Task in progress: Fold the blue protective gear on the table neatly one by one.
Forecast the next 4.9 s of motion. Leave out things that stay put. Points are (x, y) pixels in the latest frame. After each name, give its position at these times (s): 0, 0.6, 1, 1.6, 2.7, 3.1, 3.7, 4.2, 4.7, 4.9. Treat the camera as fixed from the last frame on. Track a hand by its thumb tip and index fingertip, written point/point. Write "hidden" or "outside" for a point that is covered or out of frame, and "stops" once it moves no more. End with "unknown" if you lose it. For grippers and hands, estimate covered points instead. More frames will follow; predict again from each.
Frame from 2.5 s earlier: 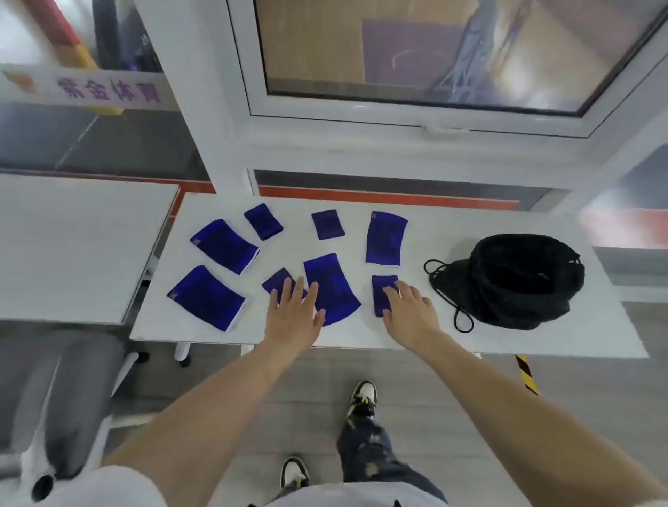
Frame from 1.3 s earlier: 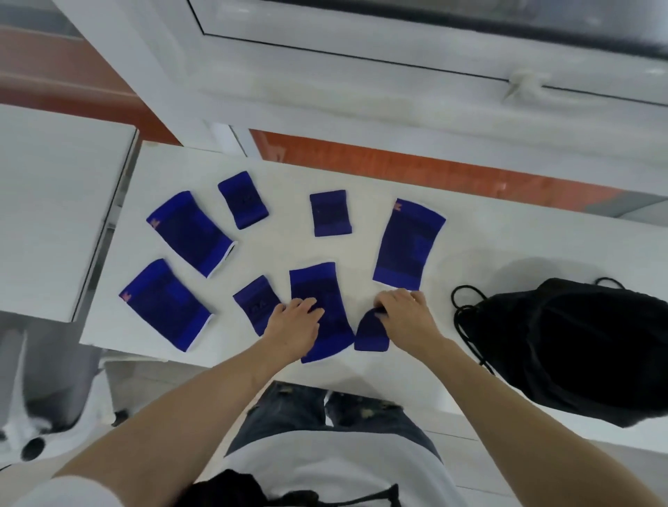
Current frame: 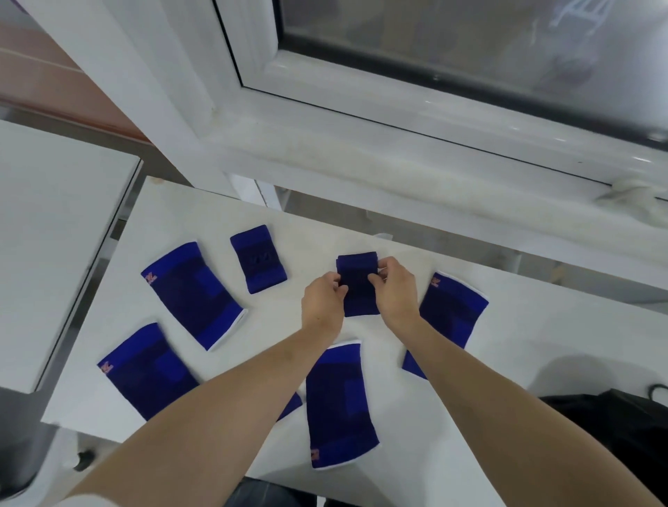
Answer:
small blue wristband: (358, 283) (359, 286) (362, 288) (358, 294) (357, 299) (357, 298) (354, 296) (354, 294) (363, 292) (363, 292)
small blue wristband: (343, 269) (341, 278) (345, 286) (358, 301) (357, 299) (357, 298) (354, 296) (354, 294) (363, 292) (363, 292)
small blue wristband: (291, 405) (291, 405) (291, 405) (291, 405) (291, 405) (291, 405) (291, 405) (291, 405) (291, 405) (274, 395)
left hand: (340, 283)/(339, 277) (345, 285)/(337, 275) (347, 285)/(351, 288) (336, 302)/(342, 290) (319, 324)/(345, 295) (321, 319)/(347, 293) (321, 322)/(347, 297) (325, 328)/(348, 296) (286, 371)/(289, 340) (265, 404)/(255, 378)
right hand: (374, 273)/(377, 267) (376, 273)/(378, 276) (377, 272)/(379, 275) (380, 306)/(373, 290) (368, 298)/(378, 294) (369, 300)/(371, 277) (366, 303)/(369, 276) (365, 300)/(370, 275) (354, 344)/(354, 326) (329, 373)/(329, 358)

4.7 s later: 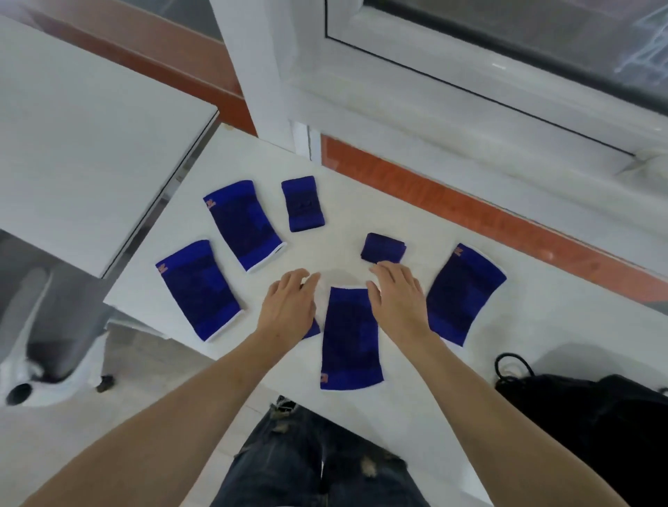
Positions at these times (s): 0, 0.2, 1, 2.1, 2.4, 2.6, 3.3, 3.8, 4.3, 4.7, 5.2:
small blue wristband: (312, 328) (294, 316) (286, 310) (295, 206) (291, 205) (291, 206) (305, 211) (306, 216) (311, 225) stops
small blue wristband: (303, 203) (303, 203) (303, 203) (303, 203) (303, 203) (303, 203) (307, 213) (309, 224) stops
left hand: (309, 297)/(315, 273) (286, 322)/(280, 301) (269, 296)/(266, 298) (265, 220)/(272, 211) (270, 222)/(280, 211) (269, 216)/(280, 213) (290, 207)/(279, 201) (293, 227)/(298, 216) (296, 227)/(290, 215) (297, 220)/(286, 213) (283, 245)/(303, 221)
right hand: (372, 284)/(375, 271) (346, 305)/(348, 295) (307, 298)/(312, 286) (309, 197)/(311, 197) (311, 199)/(309, 202) (308, 200)/(307, 202) (315, 205)/(321, 197) (322, 230)/(318, 216) (324, 225)/(329, 219) (324, 218)/(334, 214) (322, 219)/(327, 205)

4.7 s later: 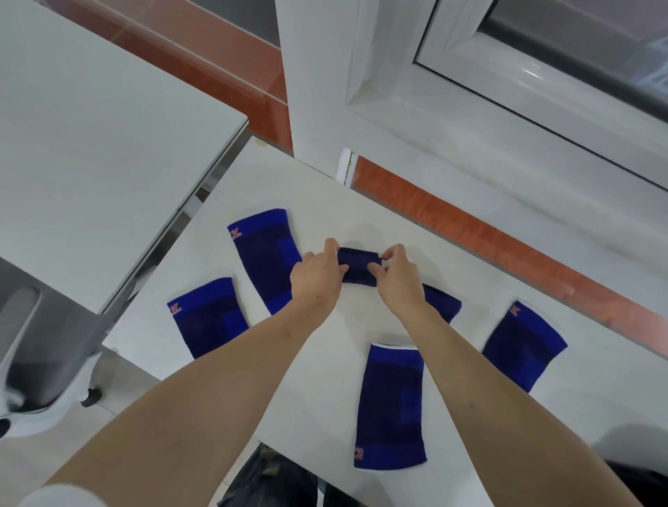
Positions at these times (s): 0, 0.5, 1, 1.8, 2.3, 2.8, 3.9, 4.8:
large blue support sleeve: (391, 408) (391, 408) (391, 408) (391, 408) (391, 408) (396, 401) (313, 414) (215, 365)
left hand: (343, 261)/(331, 251) (325, 288)/(350, 264) (332, 294)/(351, 265) (338, 307)/(355, 272) (359, 415)/(368, 385) (368, 439)/(360, 414) (262, 411)/(283, 398) (170, 368)/(171, 353)
right hand: (373, 260)/(384, 257) (372, 264)/(379, 247) (373, 269)/(369, 247) (390, 270)/(381, 250) (410, 409)/(406, 394) (409, 429)/(410, 395) (320, 403)/(327, 395) (225, 331)/(224, 328)

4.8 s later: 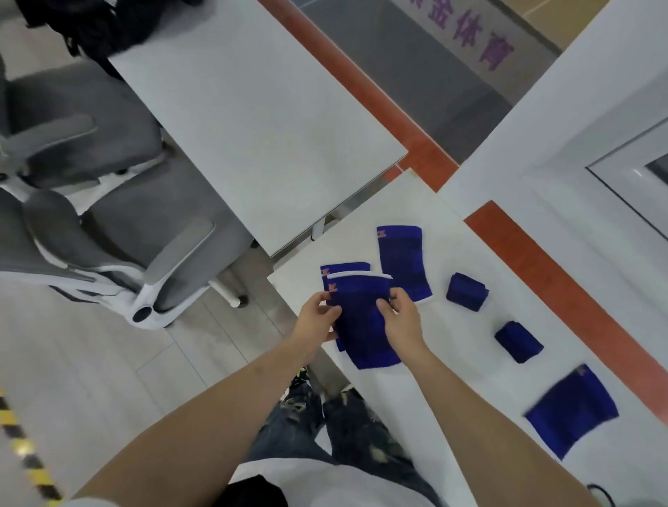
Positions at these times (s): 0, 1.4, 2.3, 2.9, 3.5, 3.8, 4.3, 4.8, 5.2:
large blue support sleeve: (363, 320) (350, 304) (354, 254) (346, 293) (348, 289) (344, 287) (349, 290) (354, 289) (341, 284)
large blue support sleeve: (339, 271) (351, 306) (354, 253) (345, 284) (348, 290) (344, 288) (348, 291) (354, 290) (341, 284)
large blue support sleeve: (403, 261) (403, 261) (403, 261) (403, 261) (403, 261) (403, 261) (403, 261) (403, 261) (407, 285)
left hand: (337, 310)/(339, 300) (328, 292)/(323, 284) (333, 262)/(334, 256) (321, 297)/(323, 294) (322, 292)/(324, 275) (324, 290)/(327, 276) (341, 298)/(338, 271) (342, 297)/(341, 271) (357, 305)/(365, 283)
right hand: (380, 299)/(380, 296) (364, 283)/(372, 284) (372, 258)/(379, 243) (363, 289)/(366, 289) (364, 285)/(378, 282) (357, 295)/(362, 281) (359, 300)/(362, 277) (371, 288)/(376, 270) (399, 326)/(400, 311)

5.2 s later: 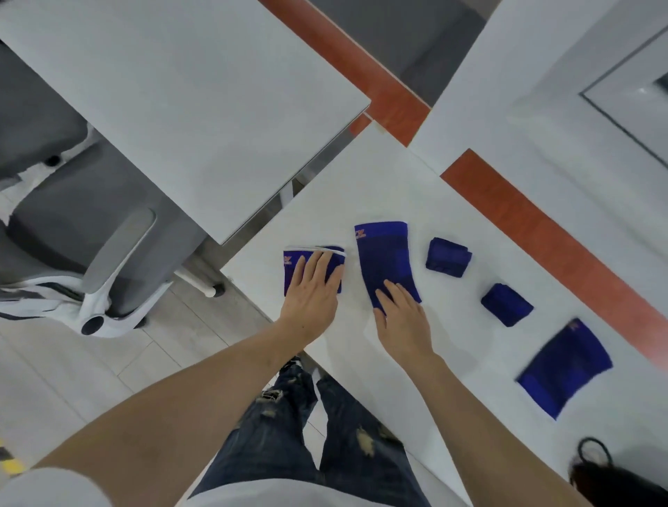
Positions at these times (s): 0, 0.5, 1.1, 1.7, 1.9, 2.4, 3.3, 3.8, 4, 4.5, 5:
large blue support sleeve: (386, 261) (417, 331) (480, 374) (626, 429) (652, 418) (624, 399) (619, 394) (607, 406) (610, 420) (646, 434) (566, 435)
large blue support sleeve: (565, 368) (565, 368) (565, 368) (565, 368) (565, 368) (565, 368) (565, 368) (563, 389) (565, 401) (596, 403) (541, 406)
left hand: (328, 292)/(336, 266) (370, 343)/(389, 319) (417, 345)/(418, 323) (566, 383)/(575, 371) (588, 378)/(612, 361) (554, 370)/(580, 351) (546, 368)/(570, 347) (576, 366)/(566, 361) (573, 378)/(572, 379) (578, 387)/(585, 374) (504, 411)/(504, 402)
right hand: (379, 309)/(380, 292) (424, 339)/(433, 325) (470, 355)/(476, 351) (604, 405)/(617, 395) (625, 401)/(648, 389) (585, 398)/(614, 386) (580, 392)/(612, 379) (567, 405)/(597, 385) (589, 411)/(606, 395) (622, 413)/(614, 405) (552, 435)/(548, 430)

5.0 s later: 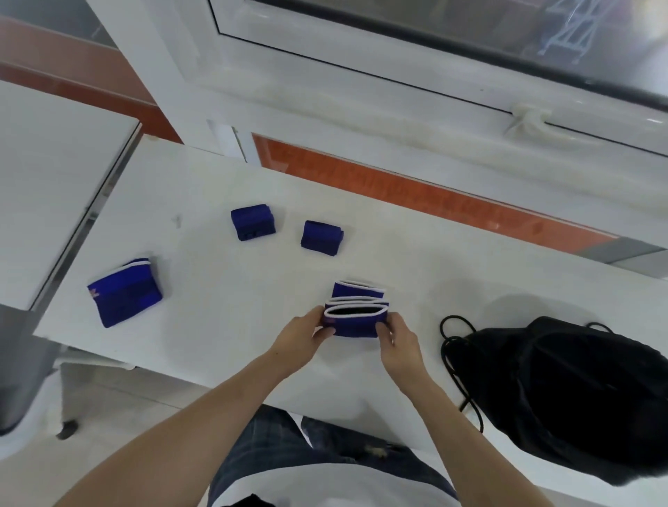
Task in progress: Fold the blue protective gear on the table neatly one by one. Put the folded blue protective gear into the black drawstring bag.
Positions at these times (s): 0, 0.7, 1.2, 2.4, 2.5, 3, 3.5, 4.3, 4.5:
small blue wristband: (322, 237) (322, 237) (322, 237) (322, 237) (322, 237) (302, 248) (290, 261) (467, 305) (558, 343)
small blue wristband: (322, 237) (322, 237) (322, 237) (322, 237) (322, 237) (302, 248) (290, 261) (467, 305) (558, 343)
small blue wristband: (253, 222) (253, 222) (253, 222) (253, 222) (253, 222) (262, 223) (250, 243) (423, 292) (508, 326)
small blue wristband: (253, 222) (253, 222) (253, 222) (253, 222) (253, 222) (262, 223) (250, 243) (423, 292) (508, 326)
left hand: (330, 326)/(331, 318) (335, 304)/(330, 289) (347, 318)/(345, 286) (279, 269)/(278, 247) (263, 255)/(259, 233) (254, 236)/(248, 209) (238, 252)/(243, 233) (411, 289)/(419, 278) (500, 325)/(494, 302)
right hand: (382, 325)/(377, 323) (384, 309)/(390, 295) (372, 319)/(378, 293) (335, 258)/(338, 238) (327, 243)/(332, 221) (306, 253)/(308, 231) (288, 262)/(292, 248) (479, 314)/(483, 290) (576, 355)/(582, 326)

